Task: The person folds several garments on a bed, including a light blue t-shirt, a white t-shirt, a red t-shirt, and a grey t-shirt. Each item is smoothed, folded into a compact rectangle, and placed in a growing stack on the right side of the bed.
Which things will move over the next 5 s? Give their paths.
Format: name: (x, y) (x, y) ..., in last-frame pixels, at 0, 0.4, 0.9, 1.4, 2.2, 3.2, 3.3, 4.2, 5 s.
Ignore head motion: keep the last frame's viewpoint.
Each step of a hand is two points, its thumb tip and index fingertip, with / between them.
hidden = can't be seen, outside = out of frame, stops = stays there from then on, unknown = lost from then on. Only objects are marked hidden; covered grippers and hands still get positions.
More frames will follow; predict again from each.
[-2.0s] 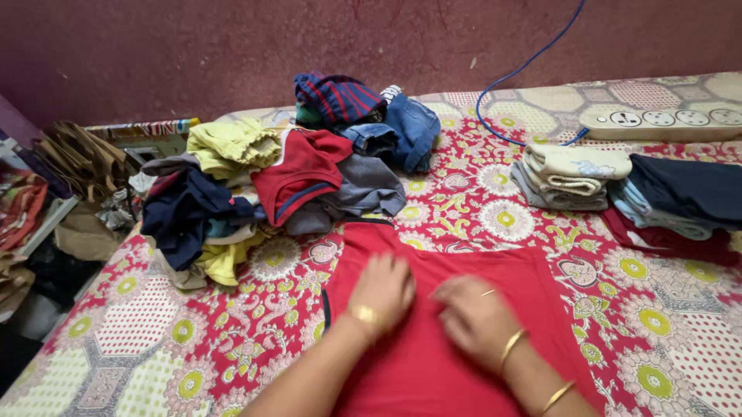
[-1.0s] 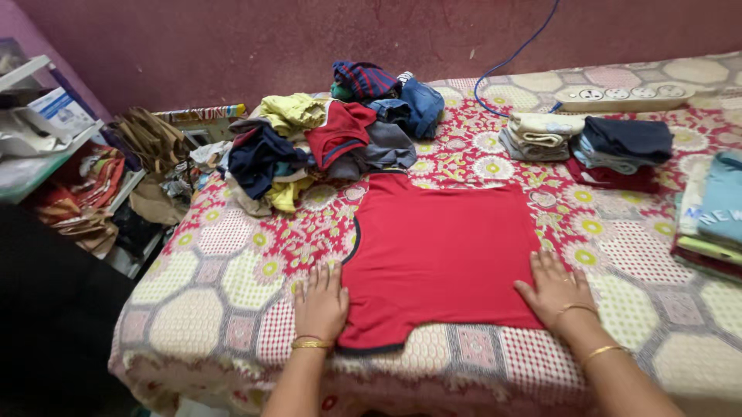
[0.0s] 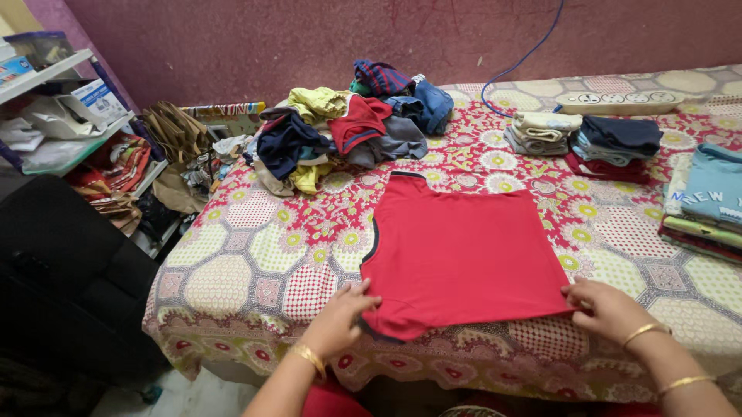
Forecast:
red t-shirt with dark trim: (464, 257) (466, 234) (457, 230) (465, 242) (470, 248) (465, 250) (467, 251) (464, 246) (473, 264)
left hand: (353, 324)/(377, 303) (370, 214)/(369, 230) (371, 251)/(360, 242) (373, 269)/(374, 264) (438, 288)/(438, 271) (403, 245)/(403, 221) (405, 249)/(402, 224) (424, 286)/(405, 254) (408, 202)/(381, 187)
right hand: (572, 314)/(573, 305) (546, 232)/(545, 234) (548, 260)/(540, 251) (562, 276)/(558, 268) (465, 298)/(463, 276) (503, 273)/(519, 246) (504, 273)/(520, 247) (476, 284)/(492, 254) (509, 220)/(521, 199)

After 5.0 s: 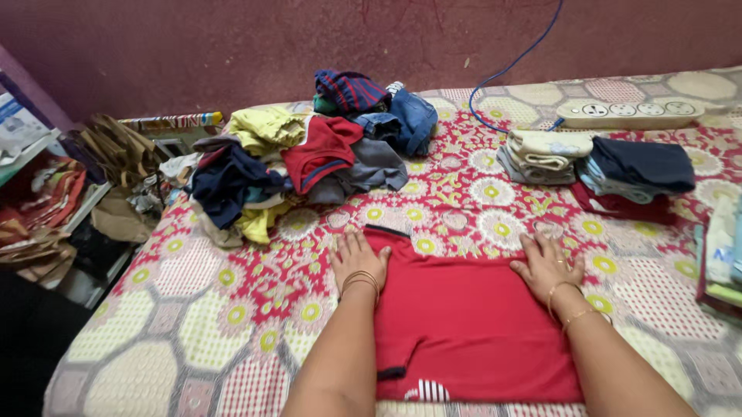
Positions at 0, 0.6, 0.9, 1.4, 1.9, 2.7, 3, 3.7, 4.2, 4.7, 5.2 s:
red t-shirt with dark trim: (470, 324) (455, 317) (460, 331) (461, 346) (452, 346) (445, 344) (447, 350) (448, 345) (448, 347) (463, 349) (466, 343)
left hand: (388, 248)/(354, 228) (370, 238)/(363, 227) (354, 278)/(344, 268) (346, 378)/(356, 362) (367, 301)/(354, 287) (348, 324)/(350, 304) (322, 354)/(334, 337) (362, 303)/(347, 292) (344, 338)/(349, 313) (410, 349)/(400, 310) (412, 351)/(400, 309)
right hand: (511, 265)/(525, 237) (519, 267)/(535, 257) (568, 299)/(565, 284) (576, 357)/(572, 344) (532, 342)/(530, 322) (529, 350)/(529, 320) (530, 349)/(530, 319) (530, 348)/(530, 318) (530, 350)/(529, 320) (434, 354)/(442, 311) (554, 334)/(594, 320)

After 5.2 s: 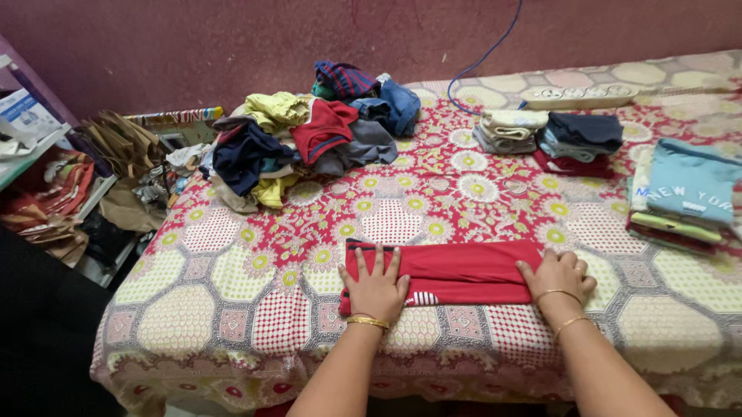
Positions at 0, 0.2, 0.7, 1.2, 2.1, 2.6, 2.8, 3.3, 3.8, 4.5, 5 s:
red t-shirt with dark trim: (450, 273) (449, 271) (416, 268) (401, 265) (395, 276) (400, 263) (432, 247) (634, 194) (667, 179) (676, 175) (676, 175)
left hand: (407, 276)/(396, 248) (406, 272)/(393, 248) (351, 243)/(379, 241) (367, 267)/(366, 228) (378, 271)/(367, 248) (379, 269)/(362, 245) (419, 265)/(403, 241) (513, 280)/(498, 248) (511, 279)/(499, 248) (449, 257)/(427, 231) (369, 238)/(346, 221)
right hand: (517, 263)/(548, 251) (516, 267)/(541, 259) (425, 237)/(421, 222) (459, 267)/(459, 257) (408, 275)/(417, 248) (411, 258)/(420, 254) (443, 232)/(446, 224) (679, 148)/(682, 132) (682, 207)/(670, 206) (463, 265)/(469, 244) (404, 242)/(409, 223)

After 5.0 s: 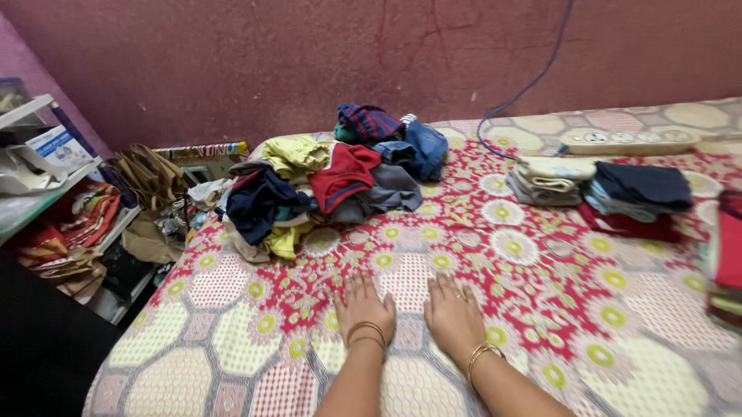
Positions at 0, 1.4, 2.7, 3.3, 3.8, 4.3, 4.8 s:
grey-blue drawstring pants: (393, 190) (397, 266) (490, 333) (515, 265) (503, 267) (504, 296) (485, 240)
left hand: (387, 295)/(362, 273) (402, 277)/(367, 263) (407, 302)/(381, 264) (446, 157)/(431, 165) (510, 152)/(495, 141) (510, 191)/(512, 114) (537, 107)/(514, 63)
right hand: (427, 303)/(433, 280) (439, 327)/(442, 328) (492, 280)/(482, 273) (597, 130)/(595, 132) (542, 125)/(546, 124) (527, 187)/(521, 153) (463, 314)/(485, 294)

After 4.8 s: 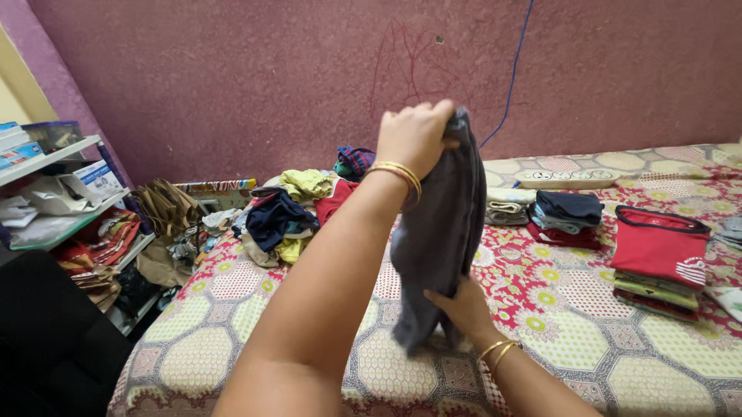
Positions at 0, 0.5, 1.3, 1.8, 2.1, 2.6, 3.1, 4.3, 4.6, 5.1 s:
grey-blue drawstring pants: (441, 232) (445, 291) (446, 343) (448, 344) (431, 349) (420, 343) (402, 337) (450, 340) (445, 331) (462, 307)
left hand: (457, 140)/(443, 117) (343, 240)/(323, 247) (424, 344)/(422, 318) (423, 344)/(421, 321) (404, 300)/(424, 305) (421, 331)/(404, 305) (353, 329)/(316, 339) (452, 363)/(447, 329) (443, 306)/(426, 300) (425, 289)/(429, 289)
right hand: (430, 294)/(447, 281) (548, 282)/(546, 284) (489, 338)/(495, 310) (528, 335)/(562, 313) (466, 317)/(490, 275) (448, 370)/(447, 330) (407, 358)/(414, 316) (465, 321)/(466, 326) (448, 315)/(445, 309) (499, 279)/(500, 270)

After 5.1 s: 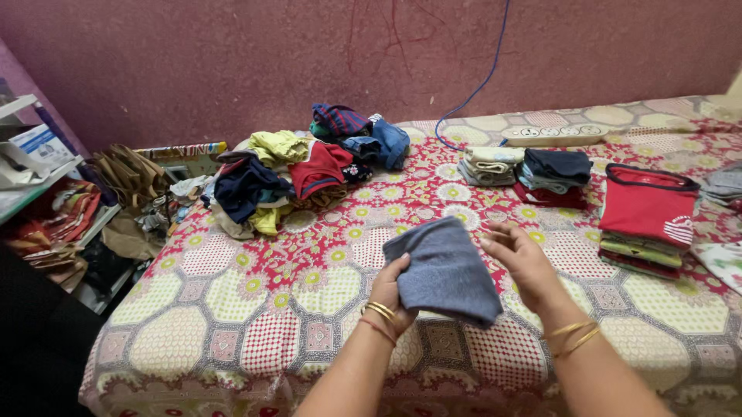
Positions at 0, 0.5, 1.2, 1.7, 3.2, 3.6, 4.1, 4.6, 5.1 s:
grey-blue drawstring pants: (446, 272) (479, 253) (525, 96) (490, 146) stops
red sweatshirt with striped hem: (320, 169) (320, 169) (320, 169) (320, 169) (321, 164) (366, 196) (460, 229) (472, 221) (408, 270)
left hand: (407, 256)/(412, 255) (422, 258)/(410, 243) (416, 269)/(405, 243) (409, 274)/(402, 249) (306, 195)/(300, 184) (359, 175)/(354, 169) (429, 185)/(413, 181) (363, 204)/(354, 200) (359, 302)/(345, 291)
right hand: (484, 242)/(485, 232) (509, 237)/(498, 235) (522, 110)/(542, 94) (485, 167)/(481, 153) (416, 233)/(419, 222) (395, 258)/(409, 229) (532, 209)/(524, 201) (460, 146)/(455, 114) (476, 312)/(479, 306)

